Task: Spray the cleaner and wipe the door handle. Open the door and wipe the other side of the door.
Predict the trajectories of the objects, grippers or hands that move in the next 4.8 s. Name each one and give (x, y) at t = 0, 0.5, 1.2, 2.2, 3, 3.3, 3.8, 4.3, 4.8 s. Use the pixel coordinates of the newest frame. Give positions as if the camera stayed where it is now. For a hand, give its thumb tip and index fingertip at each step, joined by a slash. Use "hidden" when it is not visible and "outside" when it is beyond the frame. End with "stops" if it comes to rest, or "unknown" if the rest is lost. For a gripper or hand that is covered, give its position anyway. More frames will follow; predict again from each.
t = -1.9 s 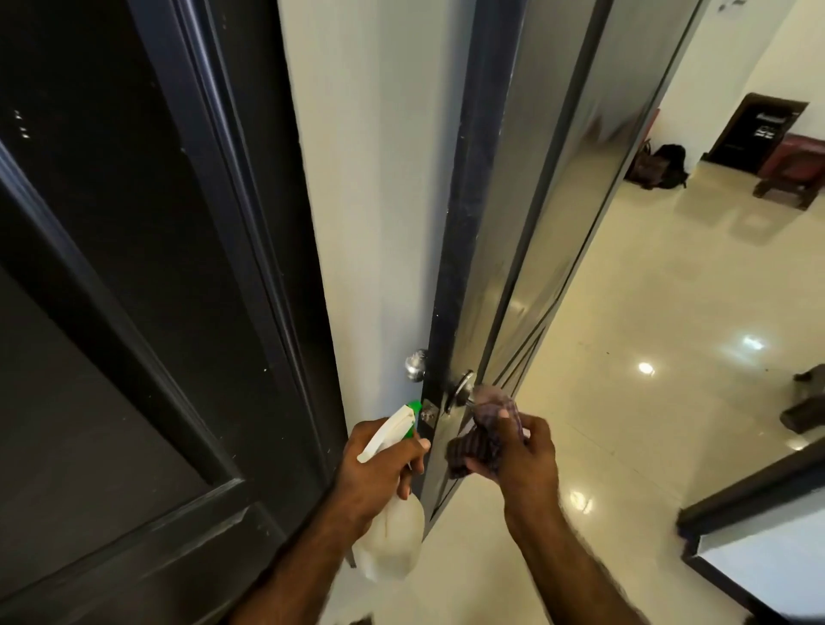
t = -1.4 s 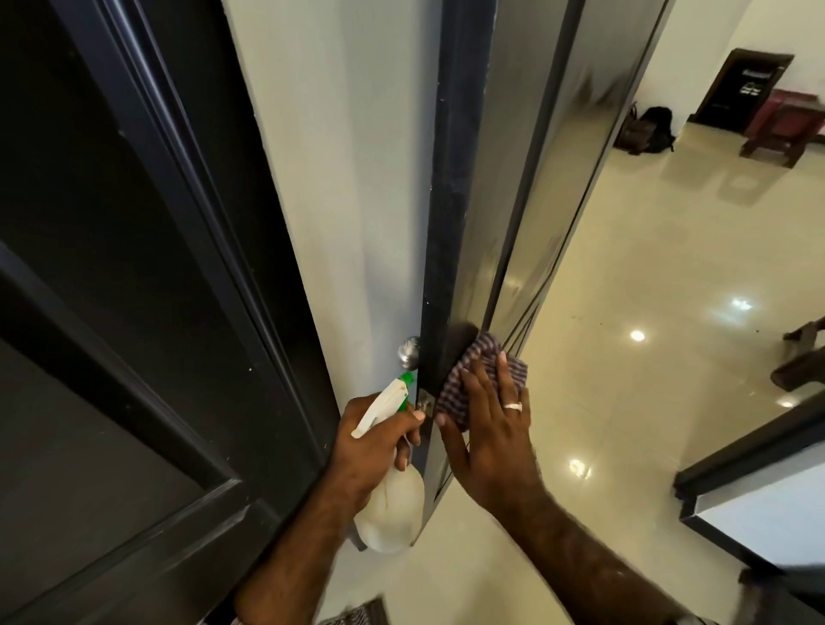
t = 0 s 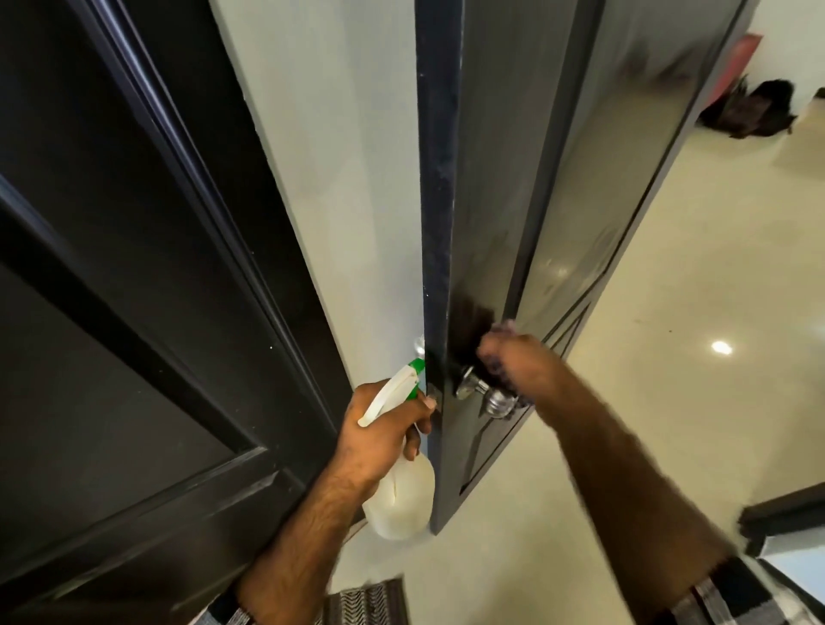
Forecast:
white spray bottle with green nozzle: (397, 464) (356, 477) (359, 499) (356, 504) (434, 528) (552, 534) (812, 541) (814, 443) (745, 373)
purple checkered cloth: (500, 341) (473, 369) (469, 429) (533, 442) (538, 451) (709, 532) outside outside (818, 514)
dark paneled door with silver knobs: (548, 193) (548, 193) (548, 193) (548, 193) (662, 197) outside outside outside hidden
left hand: (427, 402)/(417, 395) (390, 411)/(378, 402) (401, 426)/(386, 406) (391, 423)/(374, 407) (459, 450)/(448, 439) (581, 462)/(557, 449) outside outside (814, 357)/(806, 354)
right hand: (465, 353)/(467, 358) (424, 407)/(464, 370) (478, 413)/(470, 398) (512, 440)/(520, 428) (581, 420)/(538, 408) (748, 476)/(691, 484) outside outside outside/(814, 476)

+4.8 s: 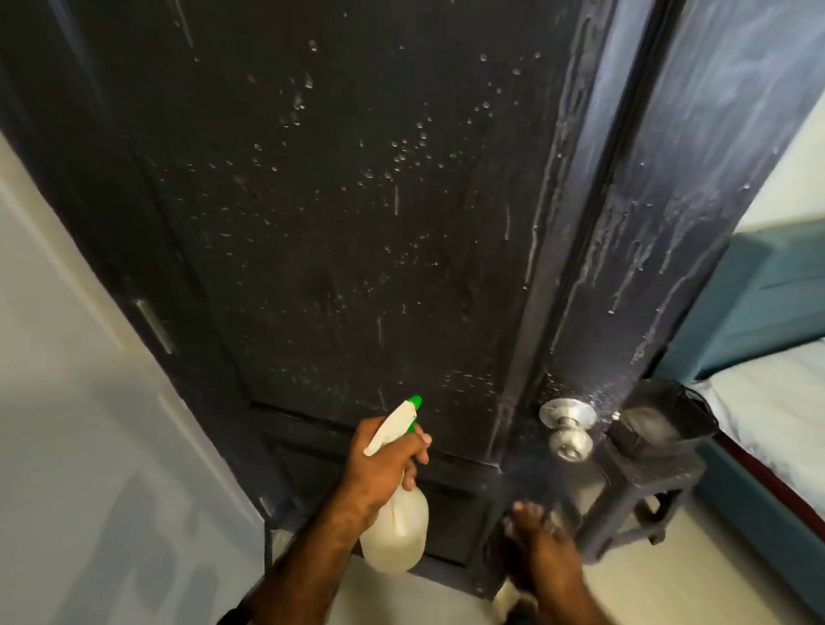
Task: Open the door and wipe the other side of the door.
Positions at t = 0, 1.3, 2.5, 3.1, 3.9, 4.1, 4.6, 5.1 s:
white spray bottle with green nozzle: (394, 500) outside hidden hidden hidden outside outside outside

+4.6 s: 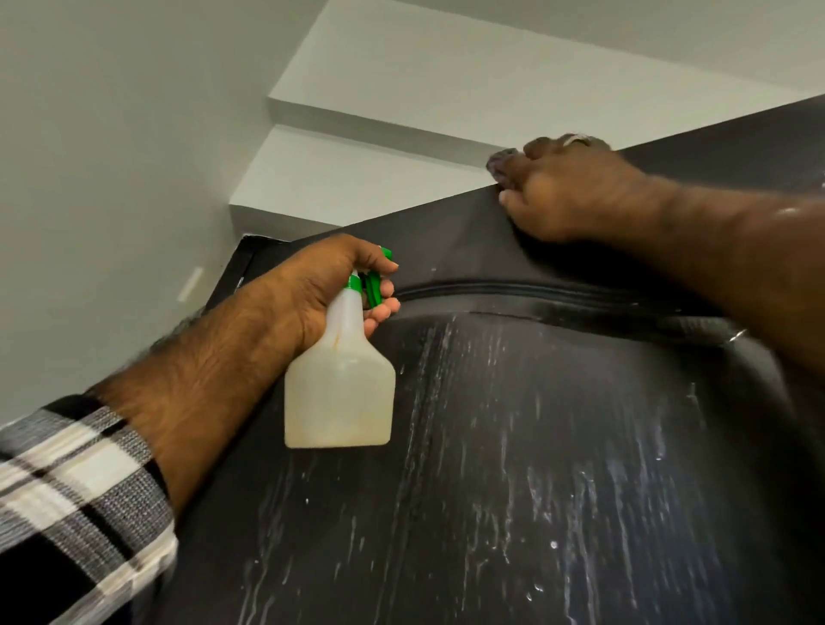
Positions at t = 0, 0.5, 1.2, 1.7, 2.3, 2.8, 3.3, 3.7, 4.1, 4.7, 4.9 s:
white spray bottle with green nozzle: (342, 361) (237, 371) (147, 403) (159, 417) (164, 427) (150, 442) (127, 461) (121, 468) (127, 470) (184, 457) (212, 462)
purple checkered cloth: (504, 166) (377, 246) (318, 222) (250, 288) (231, 283) (279, 309) (272, 329) (279, 335) (257, 343) (422, 300) (394, 302)
left hand: (394, 279)/(390, 297) (306, 291)/(294, 310) (209, 324)/(195, 337) (196, 335)/(190, 345) (191, 346)/(185, 358) (217, 367)/(211, 377) (194, 378)/(180, 386) (197, 381)/(185, 393) (207, 380)/(196, 393) (272, 358)/(256, 374) (297, 374)/(278, 381)
right hand: (478, 216)/(473, 195) (390, 259)/(370, 228) (304, 259)/(298, 232) (266, 297)/(245, 285) (239, 290)/(229, 282) (315, 318)/(293, 323) (288, 335)/(261, 327) (291, 342)/(272, 343) (263, 346)/(244, 343) (442, 310)/(404, 298) (406, 309)/(383, 305)

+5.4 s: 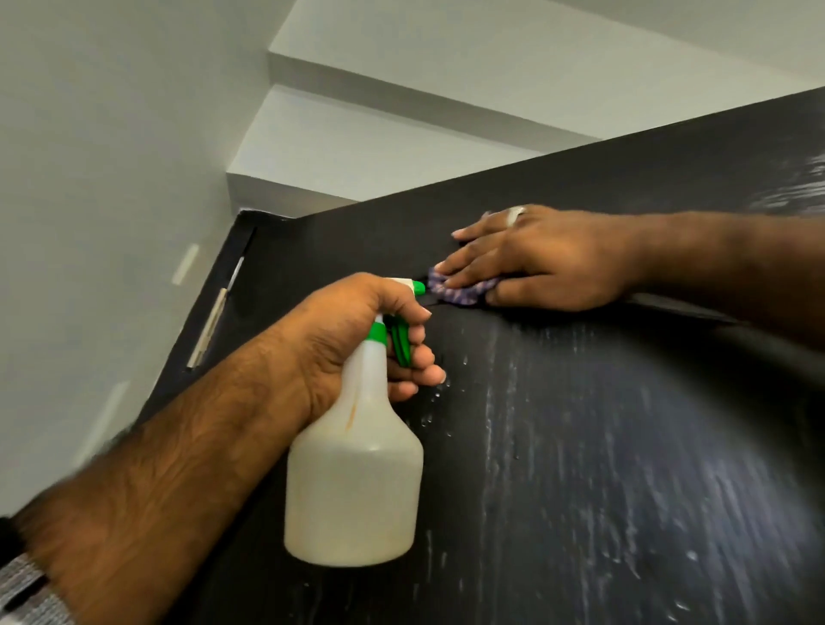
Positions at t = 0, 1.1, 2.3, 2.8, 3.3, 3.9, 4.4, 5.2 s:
white spray bottle with green nozzle: (358, 441) (614, 450) (670, 513) (705, 513) outside outside outside outside
purple checkered cloth: (459, 285) outside outside outside outside outside outside outside
left hand: (430, 329)/(430, 345) (690, 325)/(704, 340) (770, 369)/(767, 400) (821, 342)/outside outside outside outside outside
right hand: (494, 296)/(452, 290) outside outside outside outside outside outside outside

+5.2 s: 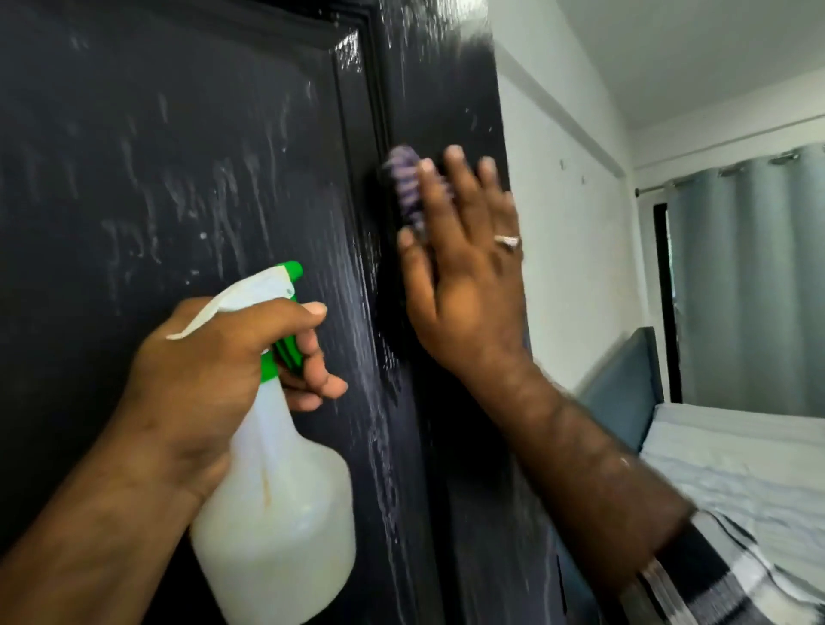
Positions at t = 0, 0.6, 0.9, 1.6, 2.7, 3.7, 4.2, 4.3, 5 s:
white spray bottle with green nozzle: (271, 470) outside outside outside outside outside outside outside outside
purple checkered cloth: (412, 188) (399, 500) (357, 268) (482, 482) (422, 547) outside outside outside outside
left hand: (326, 325)/(321, 357) (332, 495)/(323, 545) (337, 500)/(338, 546) (423, 585)/outside outside outside outside outside outside
right hand: (410, 262)/(423, 202) (409, 533)/(397, 473) (372, 308)/(385, 248) (484, 541)/(491, 476) (416, 590)/(427, 517) outside outside outside outside

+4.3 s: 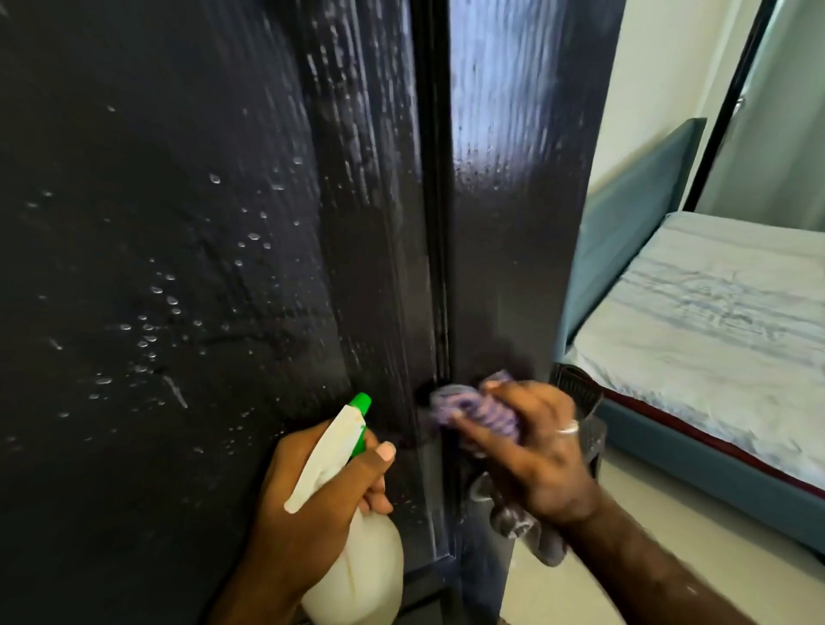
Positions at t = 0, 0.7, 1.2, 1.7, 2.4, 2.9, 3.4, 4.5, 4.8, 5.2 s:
white spray bottle with green nozzle: (353, 528) (358, 536) (197, 580) outside outside outside outside outside outside outside
purple checkered cloth: (477, 410) (495, 454) (306, 446) (157, 448) outside outside outside hidden hidden outside
left hand: (387, 446)/(379, 470) (403, 456)/(388, 463) (228, 480)/(233, 507) outside/(22, 493) outside outside outside outside unknown
right hand: (477, 428)/(465, 398) (488, 469)/(487, 447) (367, 477)/(303, 445) (264, 438)/(153, 432) (47, 293)/outside outside outside unknown

